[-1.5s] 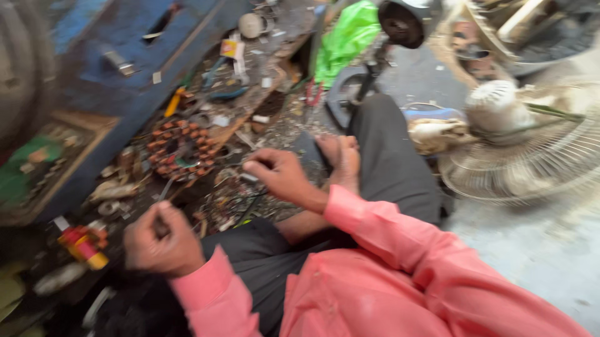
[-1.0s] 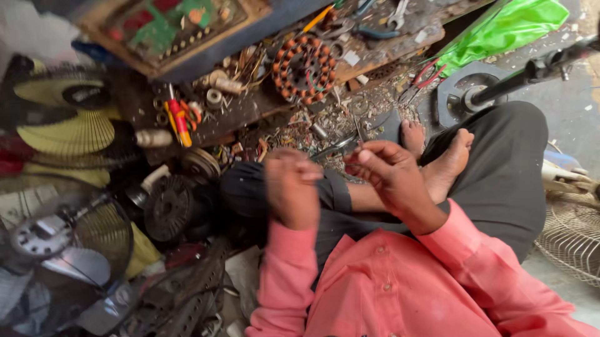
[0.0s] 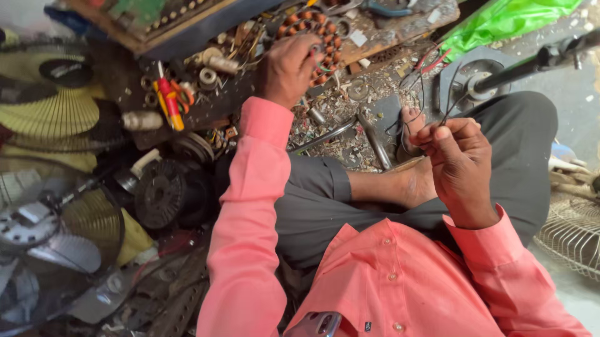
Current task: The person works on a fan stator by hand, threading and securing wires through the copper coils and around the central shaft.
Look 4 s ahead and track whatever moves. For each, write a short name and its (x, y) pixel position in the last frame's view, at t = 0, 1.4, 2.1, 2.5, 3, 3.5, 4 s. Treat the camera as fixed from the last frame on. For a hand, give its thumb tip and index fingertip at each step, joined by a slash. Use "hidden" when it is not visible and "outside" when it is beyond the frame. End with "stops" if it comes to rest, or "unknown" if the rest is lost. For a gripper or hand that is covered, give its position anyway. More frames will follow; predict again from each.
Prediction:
fan stator with copper coils and shaft: (310, 45) (393, 223) (400, 226) (402, 233) (391, 247) stops
thin black wire lead: (444, 114) (471, 153) (445, 137) (424, 146) (393, 167) (388, 165) (387, 165)
left hand: (317, 51)/(317, 37) (376, 187)/(382, 193) (360, 201)/(364, 191) (400, 238)/(411, 224) (376, 252)/(405, 244) (402, 253)/(412, 246) (398, 253)/(415, 244)
right hand: (443, 131)/(442, 131) (469, 168)/(457, 167) (445, 155)/(436, 157) (427, 162)/(424, 165) (396, 176)/(397, 182) (393, 178)/(394, 178) (393, 178)/(394, 178)

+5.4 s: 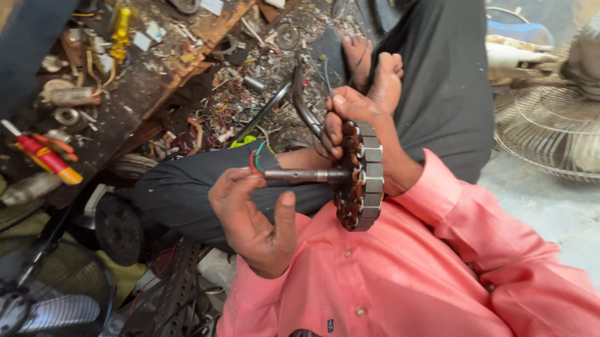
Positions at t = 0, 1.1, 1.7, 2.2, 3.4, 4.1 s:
fan stator with copper coils and shaft: (356, 176) (298, 175) (304, 175) (303, 172) (300, 199) (301, 201)
thin black wire lead: (327, 80) (312, 87) (312, 88) (314, 88) (324, 90) (330, 92)
left hand: (292, 192)/(254, 175) (301, 192)/(270, 177) (296, 183)/(273, 178) (285, 170)/(267, 169) (260, 154)/(274, 161) (266, 155)/(276, 158)
right hand: (340, 98)/(335, 107) (319, 102)/(314, 105) (323, 105)/(316, 113) (324, 106)/(318, 110) (329, 111)/(321, 112) (334, 114)/(325, 124)

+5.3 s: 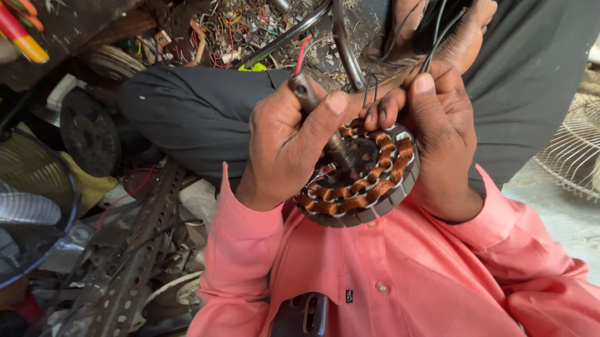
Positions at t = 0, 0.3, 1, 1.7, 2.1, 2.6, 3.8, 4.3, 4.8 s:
fan stator with copper coils and shaft: (354, 171) (347, 174) (341, 166) (344, 161) (341, 158) (306, 145) outside outside outside
thin black wire lead: (431, 51) (414, 56) (406, 54) (413, 52) (410, 54) (459, 24) (464, 8) (450, 2) (409, 22)
left hand: (336, 97)/(324, 122) (336, 98)/(327, 114) (327, 90)/(324, 107) (330, 84)/(322, 108) (325, 81)/(322, 105) (289, 99)/(286, 107) outside outside outside
right hand: (424, 80)/(404, 85) (411, 80)/(389, 91) (405, 74)/(388, 90) (409, 73)/(396, 84) (408, 74)/(396, 81) (444, 59)/(432, 63) (457, 58)/(445, 54) (442, 48)/(433, 49) (412, 61)/(408, 54)

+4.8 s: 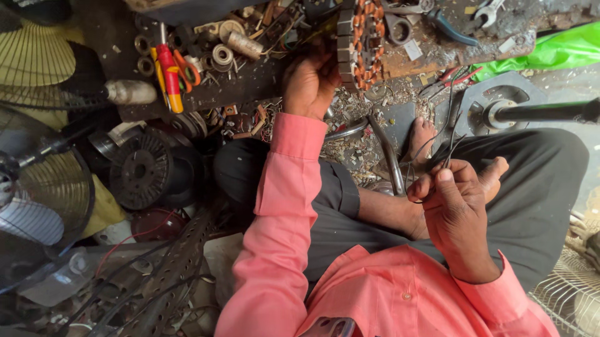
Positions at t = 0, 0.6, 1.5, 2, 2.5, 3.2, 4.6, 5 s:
thin black wire lead: (449, 150) (431, 147) (383, 109) (386, 104) (382, 111) (385, 97) (387, 93) (382, 99)
thin black wire lead: hidden hidden (272, 79) (282, 73) (286, 75) (273, 72) stops
left hand: (323, 49)/(324, 41) (311, 81)/(314, 64) (269, 95)/(268, 94) (281, 88)/(278, 88) (282, 91)/(280, 89) (271, 88)/(271, 89) stops
right hand: (447, 173)/(444, 167) (427, 170)/(421, 164) (390, 129)/(385, 128) (392, 123)/(387, 122) (393, 120)/(389, 121) (392, 112)/(387, 113) stops

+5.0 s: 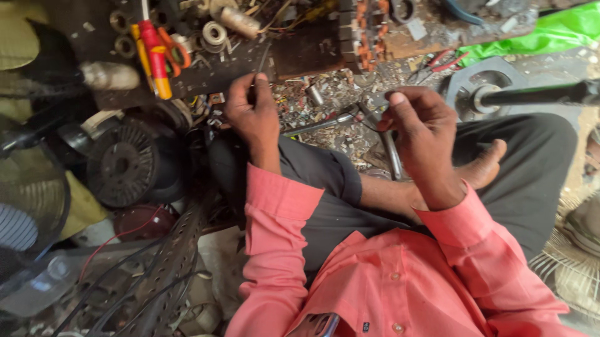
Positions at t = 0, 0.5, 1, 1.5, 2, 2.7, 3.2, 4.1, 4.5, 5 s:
thin black wire lead: (384, 86) (391, 81) (392, 80) (392, 80) (393, 81) (392, 80) (367, 93) (288, 30) (302, 23) (307, 13)
thin black wire lead: (263, 60) (263, 58) (269, 51) (268, 40) (270, 38) (277, 27) (335, 110) (276, 45) (283, 28) (288, 19)
left hand: (261, 77)/(261, 78) (259, 75)/(259, 77) (266, 69)/(264, 69) (263, 54)/(260, 59) (264, 53)/(261, 57) (271, 42)/(266, 42) (299, 113)/(307, 111) (335, 49)/(305, 74) (351, 42)/(321, 63) (353, 41)/(327, 58)

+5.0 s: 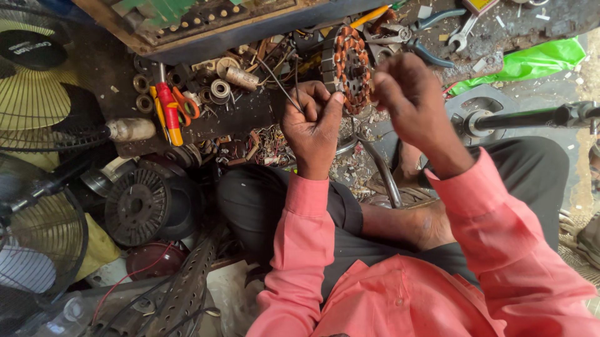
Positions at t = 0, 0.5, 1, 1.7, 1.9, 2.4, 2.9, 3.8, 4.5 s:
fan stator with copper coils and shaft: (346, 68) (346, 68) (346, 68) (346, 68) (346, 68) (346, 68) (353, 76) (489, 242) (437, 268)
thin black wire lead: (296, 79) (297, 80) (298, 79) (299, 80) (300, 81) (290, 89) (341, 115) (437, 162) (448, 151)
thin black wire lead: (280, 85) (280, 85) (282, 84) (284, 86) (284, 86) (280, 99) (261, 129) (430, 166) (446, 141)
left hand: (339, 97)/(316, 113) (338, 96)/(316, 112) (338, 96)/(315, 113) (340, 97)/(318, 112) (340, 98)/(318, 113) (335, 101)/(311, 117) (314, 131)/(292, 143) (455, 168)/(443, 179) (461, 167)/(441, 178)
right hand: (375, 77)/(377, 79) (351, 89)/(354, 92) (371, 77)/(377, 84) (353, 91)/(353, 98) (359, 93)/(356, 97) (359, 100)/(372, 70) (348, 139)/(367, 15) (470, 277)/(563, 213) (494, 293)/(487, 240)

